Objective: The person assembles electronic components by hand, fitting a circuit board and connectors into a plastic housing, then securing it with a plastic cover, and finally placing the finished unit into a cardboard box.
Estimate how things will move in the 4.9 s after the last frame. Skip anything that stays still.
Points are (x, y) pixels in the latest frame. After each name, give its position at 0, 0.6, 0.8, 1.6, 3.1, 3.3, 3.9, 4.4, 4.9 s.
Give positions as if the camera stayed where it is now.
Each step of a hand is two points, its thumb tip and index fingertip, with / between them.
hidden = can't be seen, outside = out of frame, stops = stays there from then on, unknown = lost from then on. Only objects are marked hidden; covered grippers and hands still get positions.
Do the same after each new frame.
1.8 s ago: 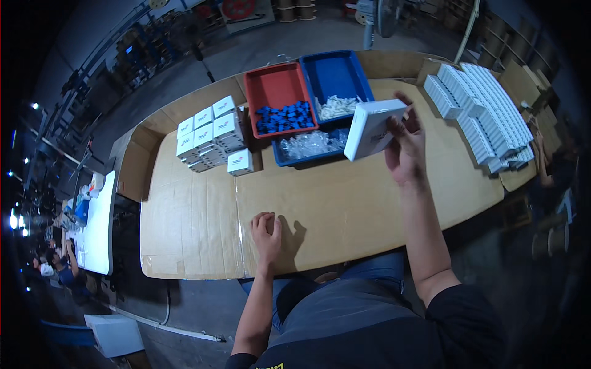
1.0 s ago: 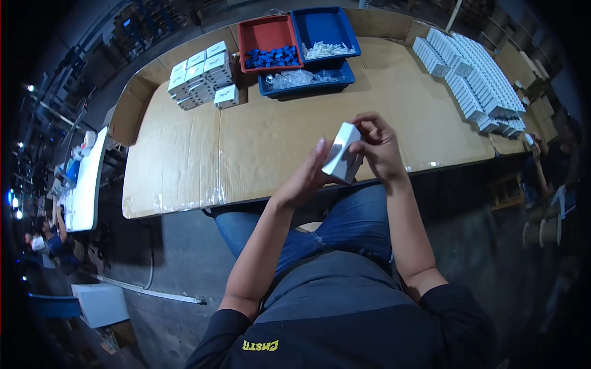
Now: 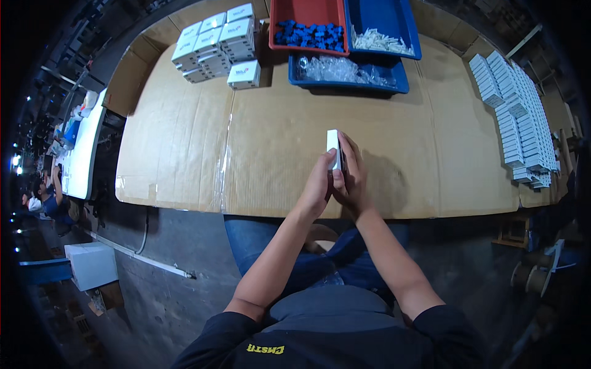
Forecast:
white plastic housing base: (332, 151) (328, 173) (326, 174) (325, 178) (322, 164) stops
white square plastic cover: (339, 152) (334, 173) (332, 174) (331, 178) (328, 163) stops
left hand: (326, 150)/(342, 161) (328, 174)/(340, 178) (324, 173)/(335, 174) (327, 178)/(336, 173) (325, 167)/(320, 144) (325, 167)/(321, 145) (324, 165)/(317, 141) (323, 166)/(310, 139) (322, 189)/(313, 144)
right hand: (332, 168)/(341, 134) (331, 197)/(337, 155) (332, 198)/(335, 157) (337, 199)/(331, 164) (332, 183)/(329, 160) (332, 183)/(329, 161) (333, 181)/(329, 160) (336, 179)/(326, 161) (332, 170)/(329, 159)

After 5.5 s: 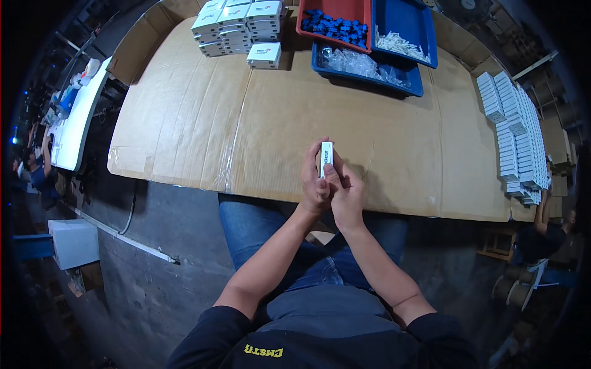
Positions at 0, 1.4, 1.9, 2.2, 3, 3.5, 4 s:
white plastic housing base: (326, 160) (312, 170) (337, 192) (334, 190) (311, 174) (314, 176) (313, 179)
white square plastic cover: (331, 160) (323, 173) (347, 193) (345, 189) (321, 174) stops
left hand: (324, 182)/(320, 139) (307, 186)/(308, 139) (325, 186)/(352, 180) (329, 184)/(351, 184) (312, 175)/(324, 171) (316, 175)/(328, 176) (325, 191)/(299, 151)
right hand: (327, 166)/(329, 152) (337, 206)/(332, 167) (333, 230)/(343, 174) (343, 223)/(343, 170) (332, 197)/(330, 172) (334, 193)/(331, 172) (345, 177)/(335, 167)

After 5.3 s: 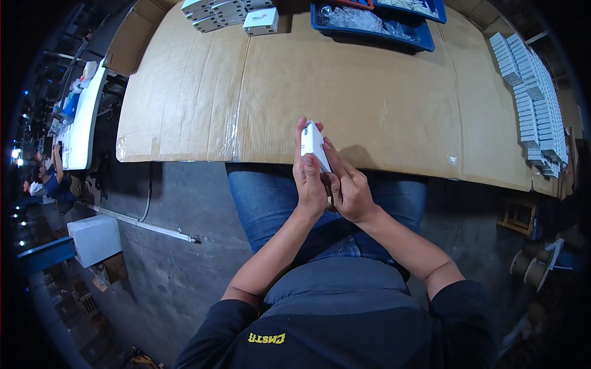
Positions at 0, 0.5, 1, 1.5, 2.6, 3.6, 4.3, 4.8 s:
white plastic housing base: (311, 148) (311, 149) (310, 146) (320, 143) (339, 161) (341, 148) (332, 142) (327, 144)
white square plastic cover: (319, 148) (319, 148) (317, 146) (328, 143) (347, 162) (348, 149) (341, 143) (336, 141)
left hand: (305, 159)/(303, 121) (308, 163)/(301, 123) (309, 153)/(300, 117) (318, 154)/(312, 119) (345, 183)/(338, 128) (343, 168)/(339, 126) (336, 161)/(332, 119) (304, 130)/(338, 127)
right hand: (328, 173)/(327, 144) (328, 175)/(327, 147) (327, 171)/(328, 141) (331, 167)/(331, 140) (352, 150)/(327, 153) (347, 156)/(342, 138) (351, 147)/(338, 136) (336, 175)/(349, 133)

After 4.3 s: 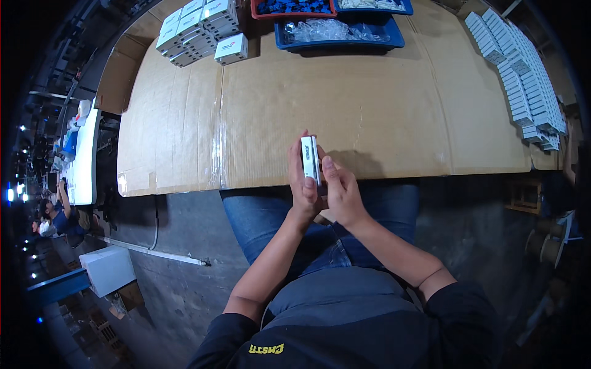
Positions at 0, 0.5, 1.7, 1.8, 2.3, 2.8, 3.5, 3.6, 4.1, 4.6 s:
white plastic housing base: (308, 160) (304, 162) (300, 153) (300, 153) (296, 155) (301, 150) (297, 153) (295, 152) (306, 166) (307, 182)
white square plastic cover: (317, 160) (312, 158) (308, 150) (308, 150) (303, 151) (308, 148) (305, 153) (303, 152) (313, 164) (317, 178)
left hand: (310, 179)/(307, 137) (279, 153)/(316, 143) (294, 152)/(302, 139) (293, 151)/(306, 143) (292, 151)/(315, 148) (298, 146)/(318, 154) (297, 153)/(285, 128) (293, 153)/(282, 128) (318, 183)/(296, 139) (305, 202)/(297, 151)
right hand: (326, 162)/(316, 152) (316, 191)/(323, 149) (328, 167)/(323, 134) (321, 175)/(317, 144) (320, 172)/(314, 151) (321, 166)/(317, 145) (313, 173)/(310, 144) (312, 177)/(307, 147) (310, 165)/(309, 155) (318, 185)/(311, 163)

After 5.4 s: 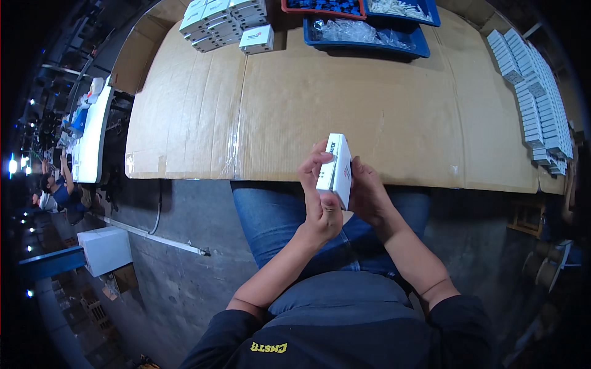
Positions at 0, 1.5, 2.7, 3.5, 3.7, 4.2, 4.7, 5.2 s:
white plastic housing base: (331, 170) (322, 167) (344, 190) (329, 119) (331, 110) (326, 129) stops
white square plastic cover: (343, 172) (330, 167) (358, 188) (381, 112) (374, 101) (385, 138) stops
left hand: (327, 198)/(320, 154) (325, 186)/(315, 139) (321, 168)/(359, 169) (325, 135)/(308, 104) (325, 127)/(309, 94) (317, 147)/(305, 109) (319, 151)/(295, 109) (314, 144)/(293, 110)
right hand: (356, 159)/(334, 159) (333, 171)/(326, 157) (359, 215)/(356, 154) (372, 128)/(381, 113) (365, 122)/(370, 105) (383, 152)/(382, 143) (414, 82)/(411, 76) (402, 36)/(400, 34)

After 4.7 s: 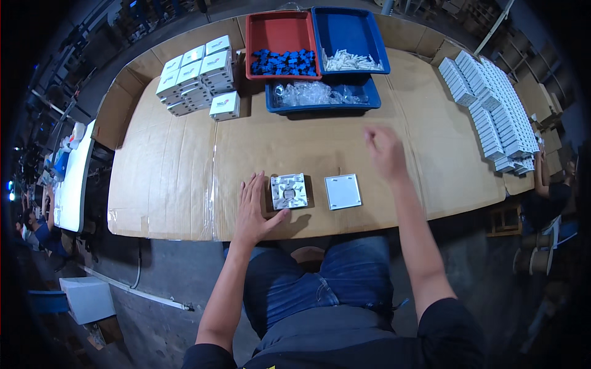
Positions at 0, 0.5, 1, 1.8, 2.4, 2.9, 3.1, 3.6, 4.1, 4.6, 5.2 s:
small clear bag of screws: hidden hidden (349, 134) (303, 200) (306, 194) (308, 199) (311, 200) (316, 197) (313, 202) (318, 212) (315, 218)
left hand: (286, 210)/(262, 173) (282, 204)/(260, 174) (296, 194)/(290, 177) (290, 198)/(295, 194) (299, 202)/(299, 200) (307, 207)/(308, 201) (304, 208)/(307, 200) (313, 212)/(310, 210) (300, 203)/(301, 199) (316, 228)/(316, 200) (319, 227)/(316, 210)
right hand: (366, 135)/(363, 129) (356, 88)/(354, 86) (362, 142)/(360, 143) (313, 208)/(310, 210) (332, 199)/(333, 193) (314, 206)/(310, 198) (313, 205)/(308, 197) (323, 201)/(322, 194) (322, 202)/(325, 185) (319, 206)/(321, 188) (315, 213)/(315, 198)

